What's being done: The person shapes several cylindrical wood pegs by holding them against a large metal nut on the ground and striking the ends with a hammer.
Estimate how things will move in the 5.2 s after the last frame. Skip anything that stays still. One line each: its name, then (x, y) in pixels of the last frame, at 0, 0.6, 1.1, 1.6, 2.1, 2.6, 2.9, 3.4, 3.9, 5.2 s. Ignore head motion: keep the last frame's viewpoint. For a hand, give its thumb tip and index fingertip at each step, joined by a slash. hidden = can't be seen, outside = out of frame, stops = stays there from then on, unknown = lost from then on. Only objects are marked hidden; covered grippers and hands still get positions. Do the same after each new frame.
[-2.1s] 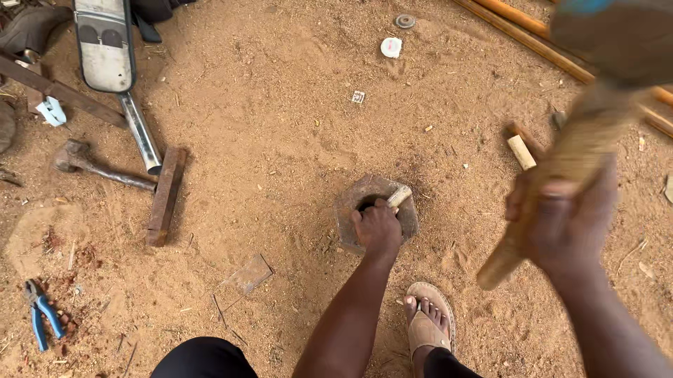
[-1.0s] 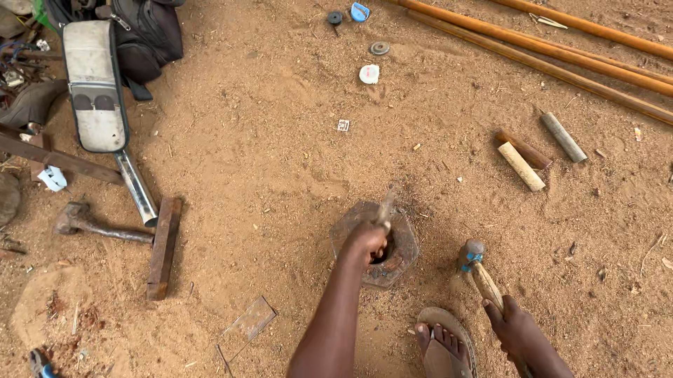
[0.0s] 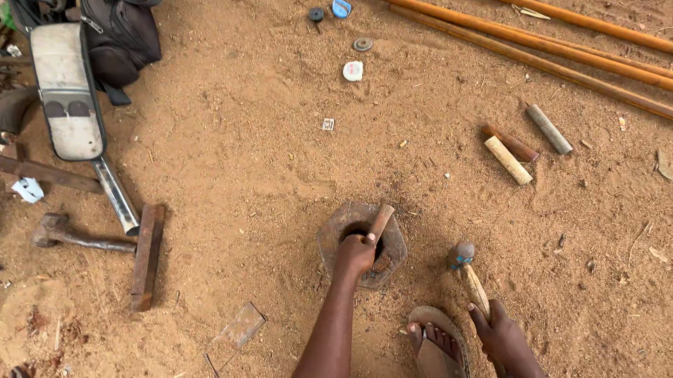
hammer with blue-marked head and wooden handle: (473, 286) (534, 208) (427, 208) (407, 223) (474, 285) (475, 294) (462, 292) (462, 292) (462, 292) (457, 302)
tan-brown cylindrical peg: (380, 223) (377, 224) (379, 223) (377, 219) (370, 214) (409, 233) (527, 304) hidden hidden hidden
cream cylindrical peg: (508, 161) (508, 161) (508, 161) (508, 161) (508, 161) (508, 161) (508, 161) (508, 161) (516, 152) (380, 217)
left hand: (372, 236)/(371, 245) (372, 242)/(362, 244) (376, 241)/(370, 250) (371, 238)/(369, 240) (379, 234)/(369, 233) (417, 260)/(411, 251) (463, 293)/(450, 280) unknown
right hand: (471, 309)/(485, 322) (497, 241)/(495, 222) (431, 231)/(434, 240) (413, 232)/(426, 223) (473, 304)/(491, 301) (470, 313)/(480, 293) (520, 304)/(512, 301) (669, 200)/(671, 186) (513, 170)/(535, 154) (465, 334)/(480, 324)

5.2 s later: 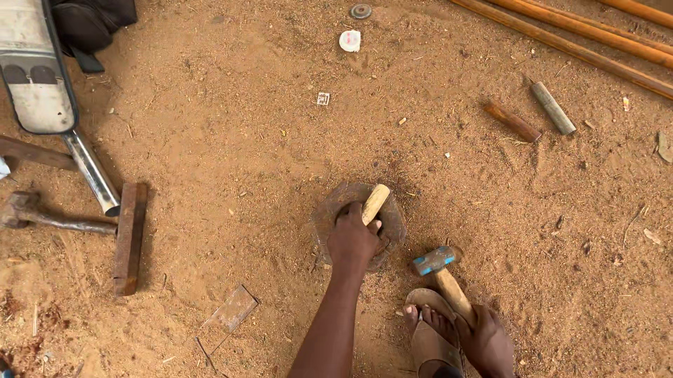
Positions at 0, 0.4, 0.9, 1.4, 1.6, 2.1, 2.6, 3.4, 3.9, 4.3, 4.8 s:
hammer with blue-marked head and wooden handle: (450, 289) (477, 244) (425, 197) (410, 200) (417, 199) (401, 204) (521, 158) (402, 209) (527, 147) (415, 182) (409, 211)
left hand: (374, 223)/(357, 209) (372, 219)/(361, 224) (370, 217)/(359, 219) (373, 214)/(361, 219) (372, 215)/(359, 215) (378, 216)/(364, 217) (380, 220)/(360, 222) (376, 213)/(360, 215) (380, 211)/(355, 214) (380, 209)/(359, 216) (369, 216)/(359, 214)
right hand: (458, 321)/(473, 311) (487, 285)/(473, 268) (429, 216)/(429, 227) (422, 216)/(431, 206) (425, 214)/(423, 209) (405, 215)/(417, 209) (479, 195)/(466, 194) (417, 221)/(419, 213) (475, 189)/(462, 188) (424, 202)/(423, 198) (411, 228)/(412, 234)

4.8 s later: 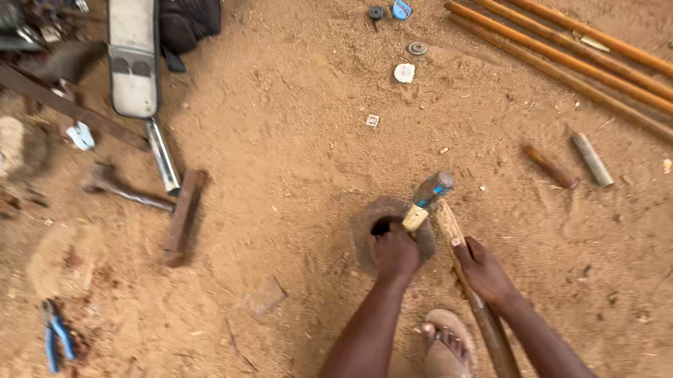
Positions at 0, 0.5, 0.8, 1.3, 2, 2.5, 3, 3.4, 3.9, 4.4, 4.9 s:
hammer with blue-marked head and wooden handle: (450, 229) (492, 292) (491, 294) (496, 286) (544, 267) (494, 284) (449, 224) (531, 183) (481, 254) (493, 297) (527, 246)
left hand: (409, 228)/(399, 226) (429, 234)/(418, 213) (430, 231)/(423, 217) (408, 224)/(402, 228) (401, 231)/(397, 235) (418, 234)/(406, 239) (414, 236)/(410, 241) (414, 236)/(402, 236) (405, 230)/(395, 224) (409, 231)/(399, 214) (404, 229)/(393, 214)
right hand: (451, 244)/(451, 251) (490, 316)/(504, 320) (489, 316)/(504, 320) (498, 305)/(497, 310) (544, 290)/(547, 293) (501, 323)/(507, 303) (454, 247)/(465, 246) (514, 222)/(507, 220) (479, 280)/(476, 279) (492, 324)/(503, 324) (516, 275)/(510, 277)

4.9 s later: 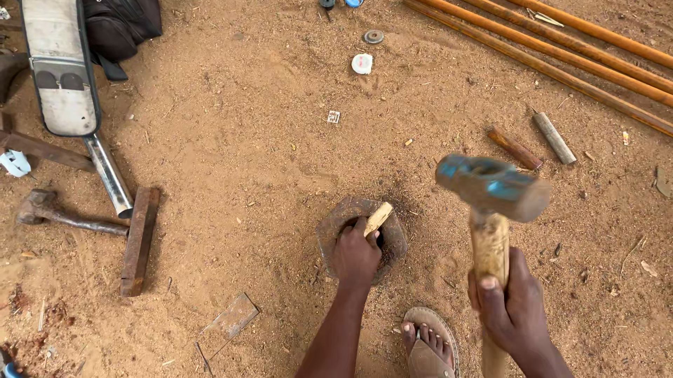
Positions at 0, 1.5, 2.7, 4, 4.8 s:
hammer with blue-marked head and wooden handle: (490, 242) (468, 217) (423, 214) (419, 214) (464, 273)
right hand: (481, 273)/(477, 273) (463, 258)/(461, 247) (423, 240)/(427, 235) (423, 238)/(426, 235) (462, 293)/(475, 291)

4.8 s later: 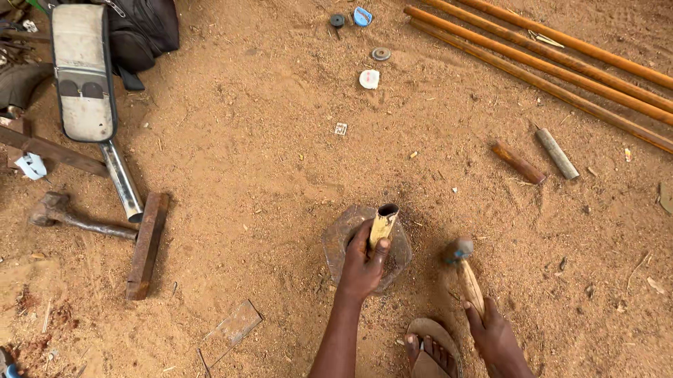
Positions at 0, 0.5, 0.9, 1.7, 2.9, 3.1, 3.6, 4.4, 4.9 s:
hammer with blue-marked head and wooden handle: (469, 283) (471, 289) (472, 287) (426, 239) (418, 239) (430, 219) (426, 230) (467, 304) (470, 312)
cream cylindrical peg: (382, 227) (371, 208) (384, 230) (384, 225) (383, 228) (382, 229) (379, 228) (386, 229) (386, 201)
left hand: (385, 235)/(377, 218) (372, 232)/(359, 221) (371, 254)/(361, 237) (375, 242)/(370, 244) (374, 243)/(367, 242) (374, 246)/(365, 247) (370, 244)/(359, 242) (381, 240)/(376, 226) (381, 222)/(367, 210)
right hand: (468, 304)/(481, 303) (468, 310)/(479, 316) (469, 312)/(475, 323) (430, 264)/(436, 258) (428, 252)/(438, 243) (441, 246)/(439, 239) (437, 254)/(439, 249) (465, 331)/(479, 322) (466, 336)/(483, 332)

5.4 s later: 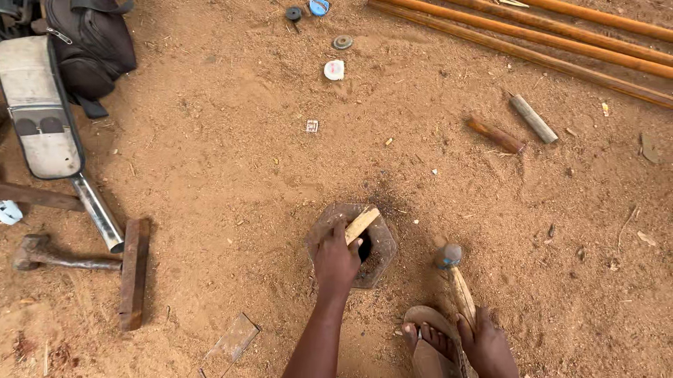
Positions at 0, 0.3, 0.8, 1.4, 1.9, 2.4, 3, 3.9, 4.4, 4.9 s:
hammer with blue-marked head and wooden handle: (461, 291) (453, 269) (405, 214) (421, 227) (405, 235) (460, 289) stops
cream cylindrical peg: (361, 225) (353, 218) (346, 225) (351, 222) (353, 223) (430, 252) outside (598, 13) (598, 13) hidden
gray cylindrical peg: (533, 119) (533, 119) (533, 119) (533, 119) (533, 119) (533, 119) (533, 119) (523, 112) (392, 193) (366, 294)
left hand: (354, 242)/(342, 223) (356, 238)/(345, 233) (352, 238)/(344, 240) (347, 240)/(336, 225) (359, 241)/(348, 229) (416, 272)/(406, 252) (405, 274)/(377, 253) unknown
right hand: (461, 321)/(475, 312) (457, 302)/(460, 298) (407, 245)/(414, 242) (421, 259)/(424, 246) (406, 258)/(414, 258) (465, 312)/(473, 289) outside (521, 129)/(537, 109) (422, 202)/(412, 202) (397, 307)/(384, 277)

